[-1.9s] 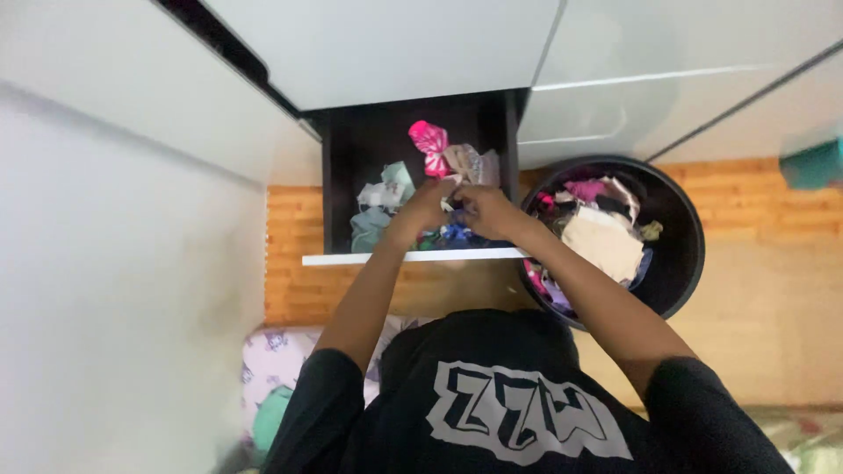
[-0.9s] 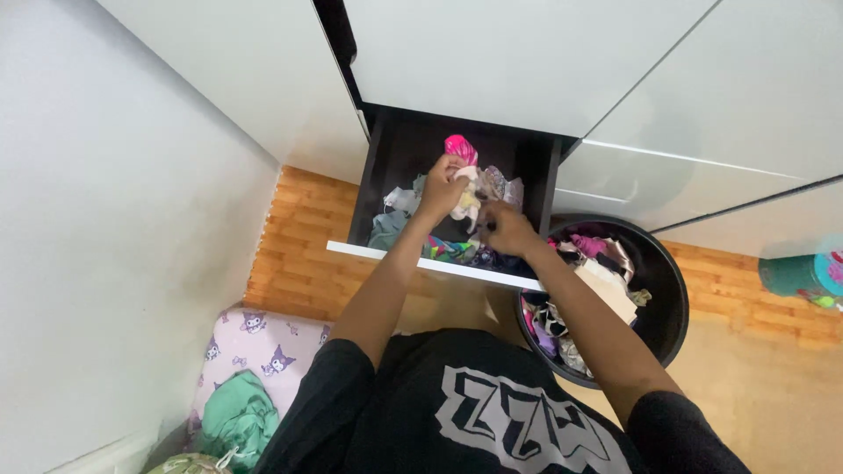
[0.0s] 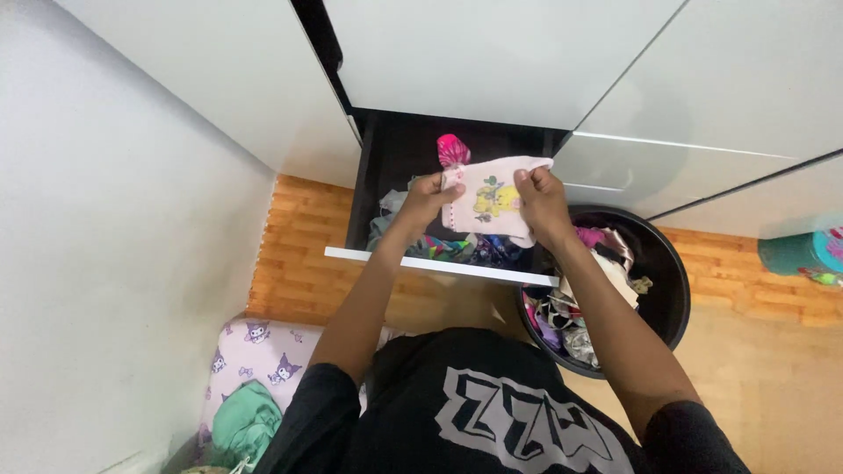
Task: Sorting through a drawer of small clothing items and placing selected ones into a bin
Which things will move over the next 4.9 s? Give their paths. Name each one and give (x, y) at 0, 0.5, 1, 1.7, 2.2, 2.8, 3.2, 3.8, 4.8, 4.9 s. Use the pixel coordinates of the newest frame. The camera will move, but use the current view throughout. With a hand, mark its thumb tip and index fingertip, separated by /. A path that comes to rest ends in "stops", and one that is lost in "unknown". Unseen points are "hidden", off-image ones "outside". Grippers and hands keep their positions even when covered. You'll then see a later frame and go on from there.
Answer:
pale pink sock with yellow print: (494, 199) (486, 201) (482, 194) (591, 239) (586, 288) stops
multicolored chevron sock: (447, 246) (447, 246) (447, 246) hidden hidden hidden (447, 205) (433, 192) (456, 173) (460, 175)
purple floral fabric piece: hidden hidden hidden hidden hidden hidden (471, 186) (436, 236) stops
left hand: (464, 194)/(465, 181) (458, 179)/(462, 179) (434, 167)/(442, 169) (543, 221)/(543, 211) (530, 238)/(534, 224) (457, 226)/(456, 215) (446, 195)/(448, 191) (413, 177)/(410, 164) (404, 159)/(402, 163) (419, 171)/(422, 163)
right hand: (517, 171)/(517, 190) (510, 173)/(507, 180) (524, 197)/(525, 188) (640, 242)/(639, 215) (610, 278)/(631, 250) (487, 246)/(488, 238) (478, 202)/(479, 193) (451, 205)/(451, 195) (518, 129)/(515, 134) (520, 128)/(518, 136)

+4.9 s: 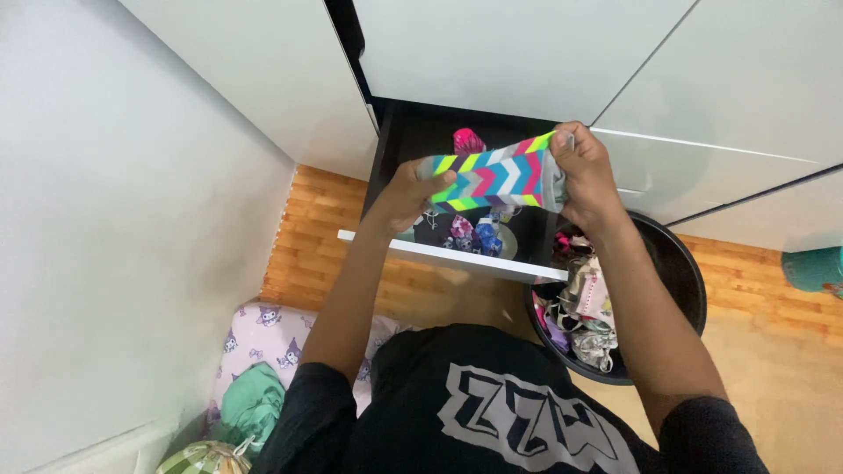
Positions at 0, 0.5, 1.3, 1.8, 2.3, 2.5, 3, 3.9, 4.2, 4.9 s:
multicolored chevron sock: (494, 176) (497, 184) (498, 177) (519, 198) (619, 286) (601, 305) stops
hot pink and white patterned sock: (468, 141) (468, 141) (468, 141) (468, 141) (468, 141) (468, 141) (468, 141) (422, 186) (476, 197) (485, 212)
left hand: (451, 171)/(453, 163) (461, 162)/(456, 169) (448, 154)/(446, 172) (470, 178)/(470, 183) (572, 266)/(587, 243) (541, 232)/(548, 217) (473, 228)/(486, 201) (454, 211)/(453, 200) (469, 189)/(474, 193) (497, 208)/(495, 158)
right hand: (557, 132)/(553, 140) (533, 167)/(530, 178) (544, 161)/(543, 163) (567, 177)/(564, 179) (647, 287)/(655, 284) (622, 297)/(644, 290) (495, 239)/(490, 228) (482, 236)/(490, 225) (486, 200)/(491, 181) (522, 182)/(500, 157)

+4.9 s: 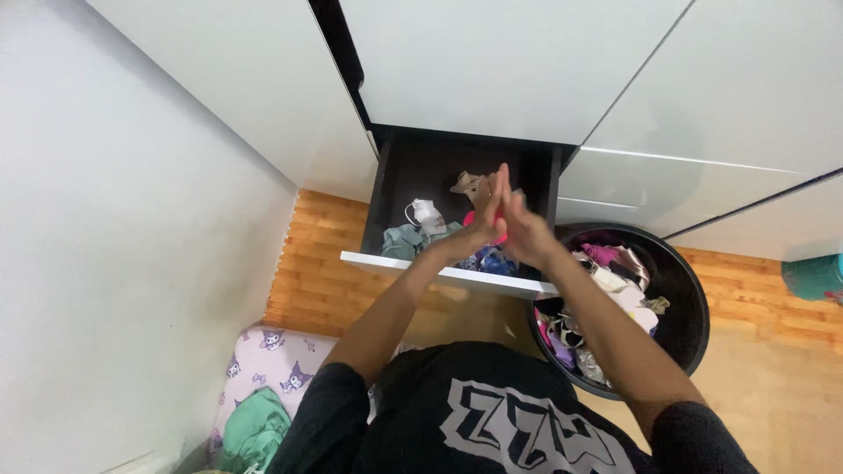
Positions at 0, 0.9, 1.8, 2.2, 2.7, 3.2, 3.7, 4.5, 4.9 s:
hot pink and white patterned sock: (485, 226) (512, 193) (534, 197) (525, 203) (481, 199) (595, 255) (601, 324) hidden hidden
light blue sock: (400, 240) (400, 240) (400, 240) (400, 240) (400, 240) (400, 240) (400, 240) (422, 207) (433, 190)
blue patterned fabric piece: (494, 261) (494, 261) (494, 261) (494, 261) (494, 261) (494, 261) (494, 261) (490, 237) (488, 227)
purple floral fabric piece: (467, 253) (467, 253) (467, 253) (467, 253) (467, 253) (467, 253) (467, 253) (467, 253) (482, 196)
mint green face mask: (452, 230) (452, 230) (452, 230) (452, 230) (452, 230) (452, 230) (452, 230) (452, 230) (455, 197)
left hand: (497, 222)/(493, 173) (498, 188)/(538, 141) (491, 187)/(501, 192) (494, 188)/(499, 188) (454, 155)/(445, 176) (571, 244)/(565, 236) (595, 278)/(597, 271) (429, 229)/(424, 222) (445, 189)/(449, 188)
right hand: (520, 196)/(498, 171) (493, 210)/(483, 177) (580, 183)/(582, 181) (552, 214)/(559, 192) (512, 209)/(521, 215) (633, 245)/(633, 246) (625, 311)/(646, 300) (505, 264)/(500, 259) (495, 218)/(493, 210)

